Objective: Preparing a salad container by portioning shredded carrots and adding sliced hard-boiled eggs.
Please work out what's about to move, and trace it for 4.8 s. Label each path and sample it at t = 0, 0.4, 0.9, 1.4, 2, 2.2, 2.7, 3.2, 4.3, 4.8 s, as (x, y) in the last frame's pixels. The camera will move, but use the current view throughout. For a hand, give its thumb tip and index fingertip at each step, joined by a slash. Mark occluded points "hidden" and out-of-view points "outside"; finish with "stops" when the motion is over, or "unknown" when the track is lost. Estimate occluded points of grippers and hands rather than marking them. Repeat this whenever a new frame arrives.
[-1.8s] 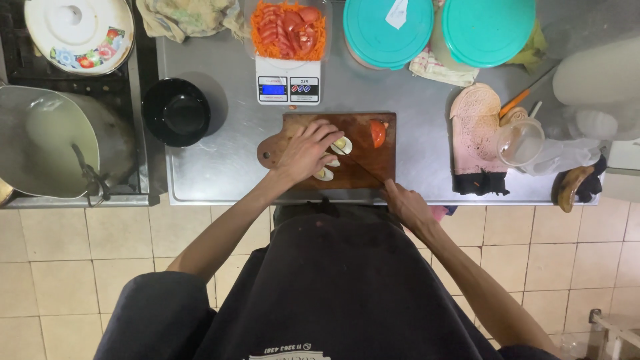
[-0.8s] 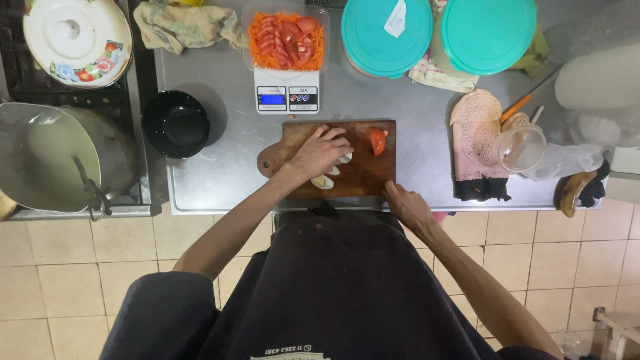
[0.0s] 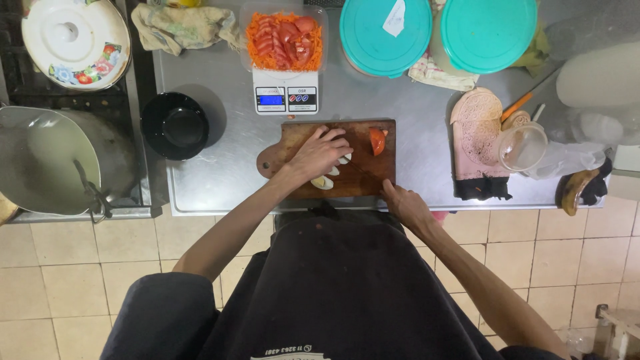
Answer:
black-handled serrated knife: (374, 181) (375, 180) (406, 174) (423, 185) stops
hard-boiled egg wedge: (347, 155) (348, 153) (343, 149) (343, 149) (341, 144) (338, 139) (270, 25) (263, 35) stops
hard-boiled egg wedge: (333, 171) (333, 171) (333, 171) (333, 171) (333, 171) (333, 171) (333, 171) (333, 171) (330, 167) (311, 113)
left hand: (334, 164)/(350, 151) (335, 166)/(351, 147) (306, 156)/(304, 138) (331, 147)/(330, 134) (333, 145)/(335, 138) (332, 139)/(333, 132) (263, 29)/(272, 16) (258, 38)/(267, 30) (320, 165)/(321, 159) (291, 105)/(293, 96)
right hand: (383, 193)/(388, 185) (386, 192)/(389, 188) (420, 201)/(423, 188) (421, 196)/(428, 174) (344, 151)/(353, 140) (341, 145)/(348, 139) (276, 39)/(284, 31) (267, 41)/(271, 43) (332, 168)/(343, 165) (311, 117)/(316, 115)

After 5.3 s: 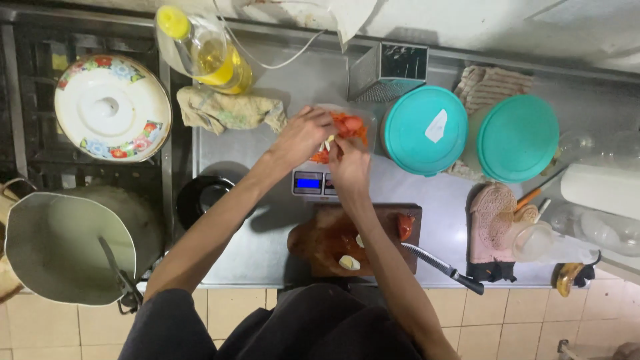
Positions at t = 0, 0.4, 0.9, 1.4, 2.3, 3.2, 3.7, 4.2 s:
hard-boiled egg wedge: (360, 241) (360, 241) (360, 241) (360, 241) (360, 241) (364, 238) (358, 226) (360, 134)
hard-boiled egg wedge: (349, 263) (349, 263) (350, 261) (350, 246) (341, 139) stops
left hand: (322, 136)/(333, 129) (325, 140)/(336, 133) (340, 262)/(341, 251) (345, 249)/(350, 241) (334, 138)/(342, 134) (361, 246)/(363, 234) (354, 229)/(361, 221) (355, 139)/(366, 131)
right hand: (334, 141)/(335, 135) (341, 151)/(343, 142) (369, 263)/(372, 256) (353, 254)/(358, 246) (341, 146)/(346, 140) (375, 250)/(380, 242) (360, 234)/(365, 226) (362, 145)/(365, 139)

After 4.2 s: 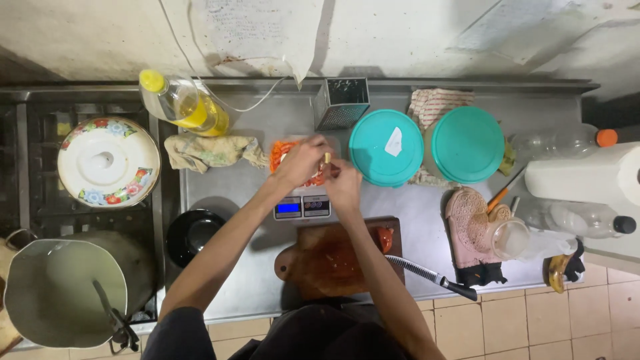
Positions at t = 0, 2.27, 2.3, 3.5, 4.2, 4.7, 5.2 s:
wooden cutting board: (345, 257) (345, 257) (345, 257) (345, 257) (347, 258) (365, 272) (411, 266)
tomato piece: (385, 239) (385, 239) (385, 239) (385, 239) (385, 239) (396, 241) (412, 229)
left hand: (322, 162)/(330, 154) outside outside outside (300, 287)/(301, 259) (332, 321)/(319, 287) (413, 325)/(379, 301)
right hand: (328, 166)/(330, 161) outside outside outside/(440, 357) (449, 300)/(457, 284) (453, 317)/(459, 303) (445, 311)/(456, 297)

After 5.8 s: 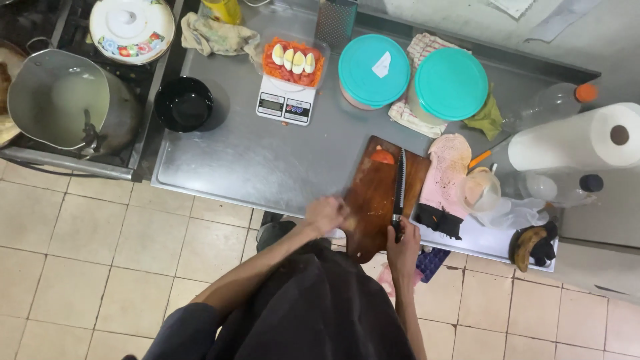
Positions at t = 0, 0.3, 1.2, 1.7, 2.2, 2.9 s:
left hand: (345, 214)/(339, 213) (280, 135)/(279, 119) (281, 180)/(289, 174) (280, 221)/(294, 217) (304, 273)/(313, 270) (256, 288)/(263, 279)
right hand: (389, 227)/(400, 218) (386, 223)/(399, 217) (311, 246)/(316, 240) (303, 220)/(293, 208) (314, 269)/(306, 263) (442, 288)/(419, 272)

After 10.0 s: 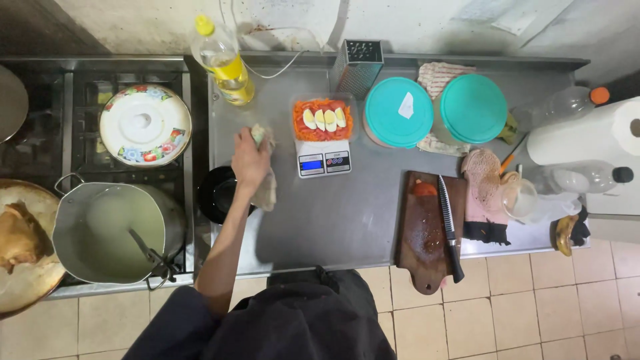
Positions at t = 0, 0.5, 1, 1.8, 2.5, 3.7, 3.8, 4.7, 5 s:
clear container of carrot and tomato salad: (322, 119) (322, 119) (322, 111) (325, 229) stops
stained beige cloth: (262, 165) (255, 120) stops
left hand: (268, 138)/(254, 133) (292, 121)/(282, 108) (282, 105)/(294, 103) (296, 224)/(297, 215) (296, 170)/(304, 169) (289, 190)/(287, 181) stops

